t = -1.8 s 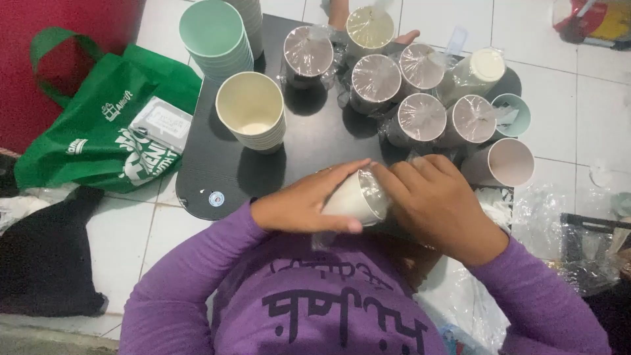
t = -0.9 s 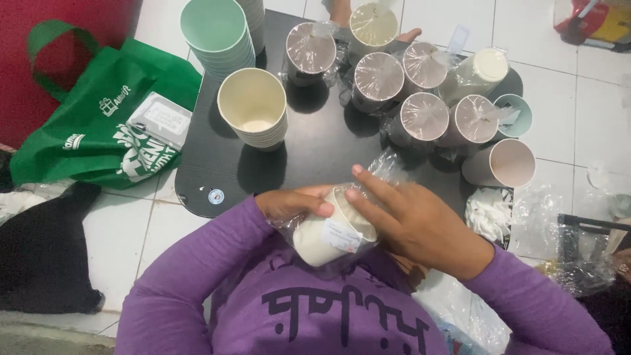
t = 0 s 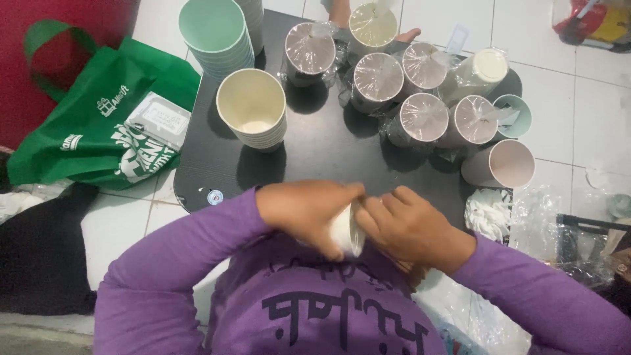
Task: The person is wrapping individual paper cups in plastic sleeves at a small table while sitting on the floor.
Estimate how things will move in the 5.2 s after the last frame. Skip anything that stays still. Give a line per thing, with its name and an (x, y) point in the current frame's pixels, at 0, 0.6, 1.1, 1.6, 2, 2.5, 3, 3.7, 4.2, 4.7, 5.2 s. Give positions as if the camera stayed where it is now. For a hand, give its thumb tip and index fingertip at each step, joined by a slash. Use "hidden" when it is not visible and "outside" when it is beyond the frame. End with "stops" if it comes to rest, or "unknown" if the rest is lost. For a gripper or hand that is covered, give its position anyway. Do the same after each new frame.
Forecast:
cream cup in clear plastic sleeve: (344, 229) (355, 182) (363, 182) (357, 199) (350, 200) (327, 195) (363, 206) (362, 272) (324, 206) (331, 213) (332, 213)
left hand: (333, 255)/(359, 196) (380, 236)/(387, 215) (379, 230)/(381, 212) (364, 250)/(369, 212) (347, 239)/(364, 221) (323, 192)/(332, 194) (346, 176)/(365, 187) (358, 271)/(382, 287) (315, 162)/(333, 172) (328, 173)/(343, 182) (328, 175)/(343, 182)
right hand: (364, 218)/(374, 216) (391, 215)/(377, 235) (368, 223)/(360, 253) (360, 221)/(342, 250) (354, 228)/(341, 263) (344, 277)/(336, 261) (341, 234)/(386, 209) (364, 223)/(358, 206) (382, 192)/(378, 169) (389, 184)/(379, 180) (388, 180)/(384, 181)

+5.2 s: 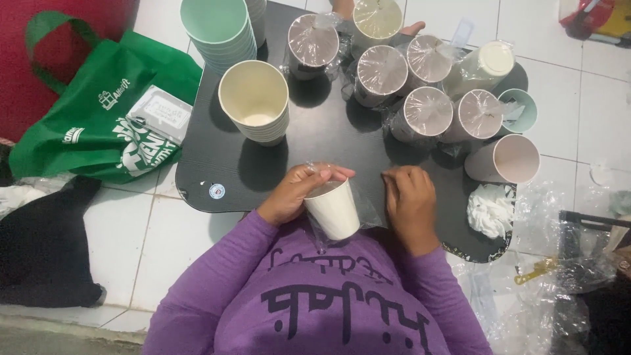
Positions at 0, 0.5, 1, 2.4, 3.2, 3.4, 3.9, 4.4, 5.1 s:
cream cup in clear plastic sleeve: (332, 209) (333, 209) (334, 208) (355, 201) (364, 218) (365, 216) (365, 214) (364, 214) (360, 201)
left hand: (329, 170)/(344, 178) (328, 170)/(344, 178) (329, 170)/(343, 178) (361, 202)/(371, 193) (375, 225)/(369, 217) (377, 223)/(365, 216) (371, 221)/(360, 218) (373, 219)/(363, 215) (366, 198)/(358, 196)
right hand: (389, 176)/(385, 176) (392, 181)/(385, 175) (424, 187)/(424, 177) (409, 199)/(418, 199) (373, 215)/(377, 188) (381, 220)/(383, 175) (382, 216)/(386, 180) (381, 220)/(378, 194) (366, 211)/(390, 165)

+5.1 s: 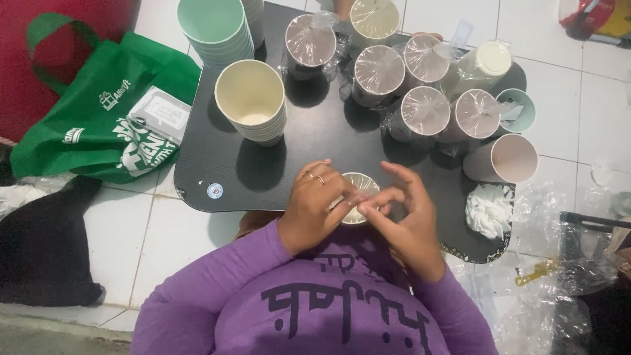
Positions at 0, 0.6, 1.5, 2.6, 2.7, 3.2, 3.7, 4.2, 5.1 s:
cream cup in clear plastic sleeve: (356, 200) (354, 201) (348, 196) (353, 188) (351, 188) (348, 191) (348, 206) (349, 198) (351, 188)
left hand: (362, 197)/(354, 195) (359, 174)/(356, 169) (343, 170)/(347, 168) (347, 182)/(340, 179) (346, 183)/(339, 177) (350, 198)/(343, 191) (345, 211)/(353, 194) (345, 206)/(345, 202) (355, 191)/(349, 193)
right hand: (363, 211)/(386, 164) (351, 193)/(366, 141) (353, 176)/(350, 150) (346, 182)/(345, 180) (343, 181)/(344, 183) (356, 193)/(363, 183) (366, 205)/(370, 200) (362, 197)/(373, 189) (359, 183)/(356, 186)

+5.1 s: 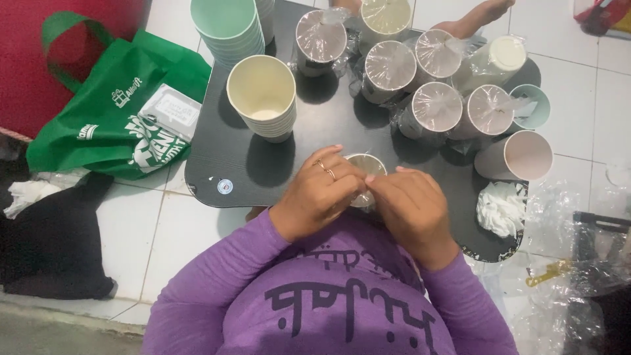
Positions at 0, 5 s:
left hand: (366, 186)/(360, 188) (349, 190)/(349, 189)

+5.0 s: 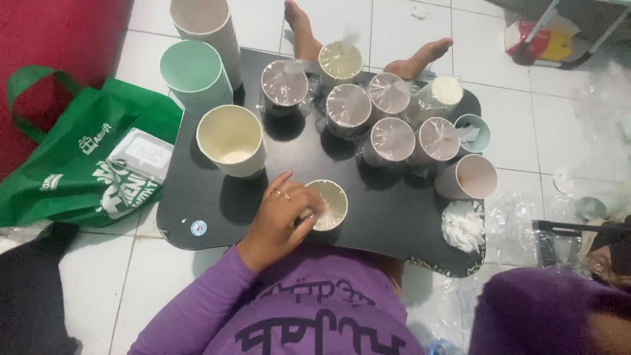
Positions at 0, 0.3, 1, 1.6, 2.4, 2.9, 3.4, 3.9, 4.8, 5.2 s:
cream cup in clear plastic sleeve: (323, 205) (323, 204) (333, 205) (333, 206) (334, 208) (335, 206) (332, 205) (335, 206) (339, 205) (331, 206)
left hand: (319, 211)/(318, 210) (317, 213)/(317, 211) (327, 212)/(327, 211) (330, 213)/(332, 211) (330, 216)/(329, 219) (334, 214)/(332, 214) (333, 216)/(331, 214) (337, 216)/(331, 214) (335, 216)/(333, 214) (332, 212)/(325, 211)

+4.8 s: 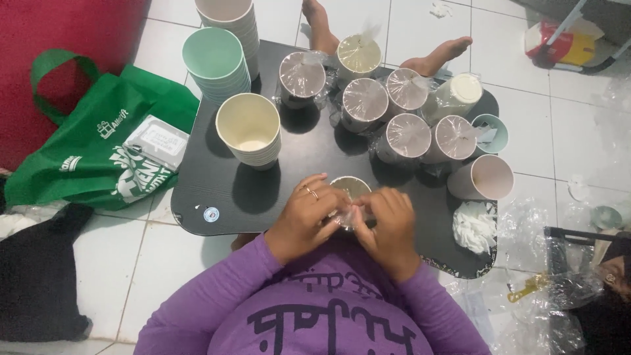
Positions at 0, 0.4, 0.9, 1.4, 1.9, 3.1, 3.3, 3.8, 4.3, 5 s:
cream cup in clear plastic sleeve: (349, 202) (342, 202) (340, 221) (347, 197) (340, 213) (341, 202) (341, 202) (339, 204) (350, 208) (347, 215)
left hand: (345, 213)/(343, 211) (343, 208)/(336, 207) (341, 214)/(343, 208) (350, 206)/(341, 207) (342, 208)/(341, 203) (343, 204)/(340, 199) (342, 205)/(340, 199) (341, 206)/(338, 201) (364, 219)/(354, 223) (352, 218)/(348, 219)
right hand: (354, 206)/(356, 205) (357, 204)/(351, 204) (354, 208)/(356, 208) (359, 204)/(356, 202) (355, 205)/(354, 202) (355, 199)/(354, 200) (355, 198)/(353, 201) (355, 199)/(355, 202) (361, 216)/(364, 217) (356, 216)/(360, 216)

